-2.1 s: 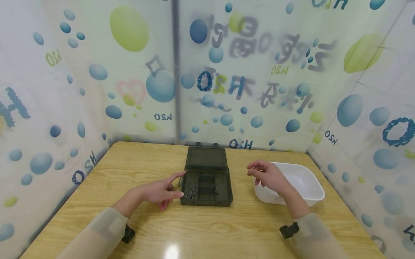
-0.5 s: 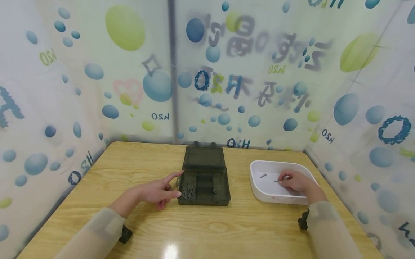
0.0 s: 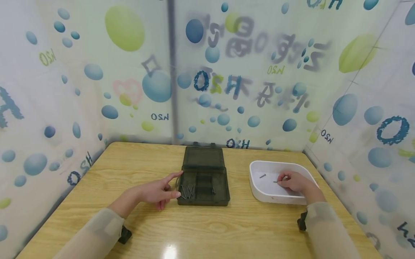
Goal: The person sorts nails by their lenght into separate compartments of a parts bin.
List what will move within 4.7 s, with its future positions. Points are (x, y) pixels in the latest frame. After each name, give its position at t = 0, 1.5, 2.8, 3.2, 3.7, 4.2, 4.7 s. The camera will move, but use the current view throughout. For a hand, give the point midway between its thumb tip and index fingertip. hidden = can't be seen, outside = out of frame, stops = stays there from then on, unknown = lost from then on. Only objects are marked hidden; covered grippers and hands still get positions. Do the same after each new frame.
short metal nail: (276, 182) (259, 167) (226, 178) (223, 180) (221, 184) hidden hidden
right hand: (275, 183) (256, 170) (224, 176) (219, 179) (217, 183) (218, 183) (235, 176)

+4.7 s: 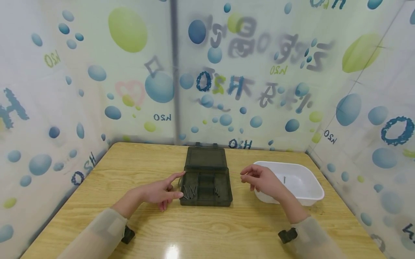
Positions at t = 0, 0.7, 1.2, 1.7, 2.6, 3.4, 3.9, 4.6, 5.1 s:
short metal nail: (285, 179) (285, 179) (285, 179) (282, 183) (279, 183) (268, 172) (253, 171) (235, 174) (229, 177)
right hand: (238, 176) (278, 172) (281, 177) (280, 182) (278, 185) (265, 173) (250, 171) (233, 175) (226, 177)

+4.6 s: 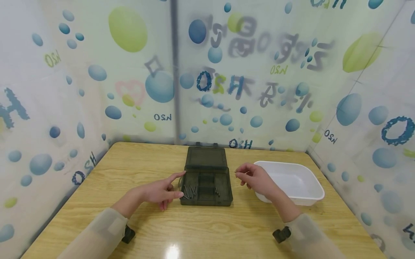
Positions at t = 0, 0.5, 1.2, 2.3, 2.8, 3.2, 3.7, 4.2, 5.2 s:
short metal nail: (235, 174) (229, 176) (224, 185) hidden hidden hidden hidden hidden hidden
right hand: (233, 174) (226, 177) (221, 184) (234, 177) (258, 171) (268, 173) (266, 179) (264, 182) (267, 184)

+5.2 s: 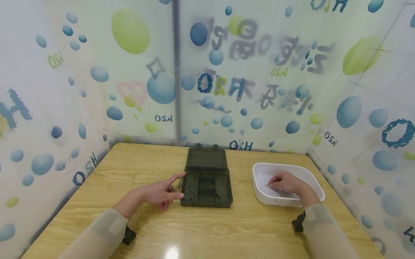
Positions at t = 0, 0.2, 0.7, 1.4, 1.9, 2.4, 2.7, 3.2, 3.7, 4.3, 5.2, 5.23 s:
short metal nail: (268, 185) (268, 184) (266, 173) (253, 171) (237, 176) (228, 179) (225, 183) (224, 184) hidden hidden hidden hidden
left hand: (181, 183) (181, 183) (181, 183) (181, 183) (181, 183) (181, 184) (181, 184) (181, 184) (181, 184) (177, 169) (182, 157) (182, 157)
right hand: (267, 186) (267, 184) (263, 175) (250, 172) (234, 175) (225, 178) (222, 181) (221, 182) (223, 179) (226, 165) stops

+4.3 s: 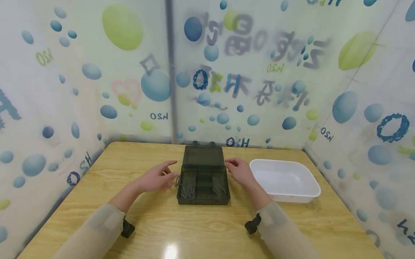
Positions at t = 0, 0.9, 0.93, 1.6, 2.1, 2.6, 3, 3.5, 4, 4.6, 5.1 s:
dark green hinged parts bin lid: (204, 156) (204, 156) (204, 156) (204, 154) (204, 151) (205, 148) (204, 147) (205, 148) (205, 153) (204, 166) (205, 175)
left hand: (174, 167) (178, 155) (178, 155) (179, 157) (179, 155) (180, 150) (179, 145) (179, 145) (179, 151) (176, 167) (176, 179)
right hand: (223, 162) (221, 160) (221, 160) (221, 160) (221, 158) (221, 155) (222, 149) (223, 147) (224, 152) (225, 168) (226, 181)

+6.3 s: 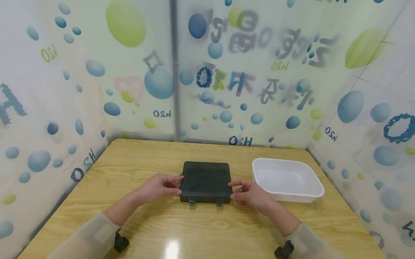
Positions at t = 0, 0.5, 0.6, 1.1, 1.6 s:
left hand: (180, 185) (179, 179) (180, 176) (197, 188) (196, 191)
right hand: (225, 190) (224, 188) (223, 186) (208, 188) (208, 193)

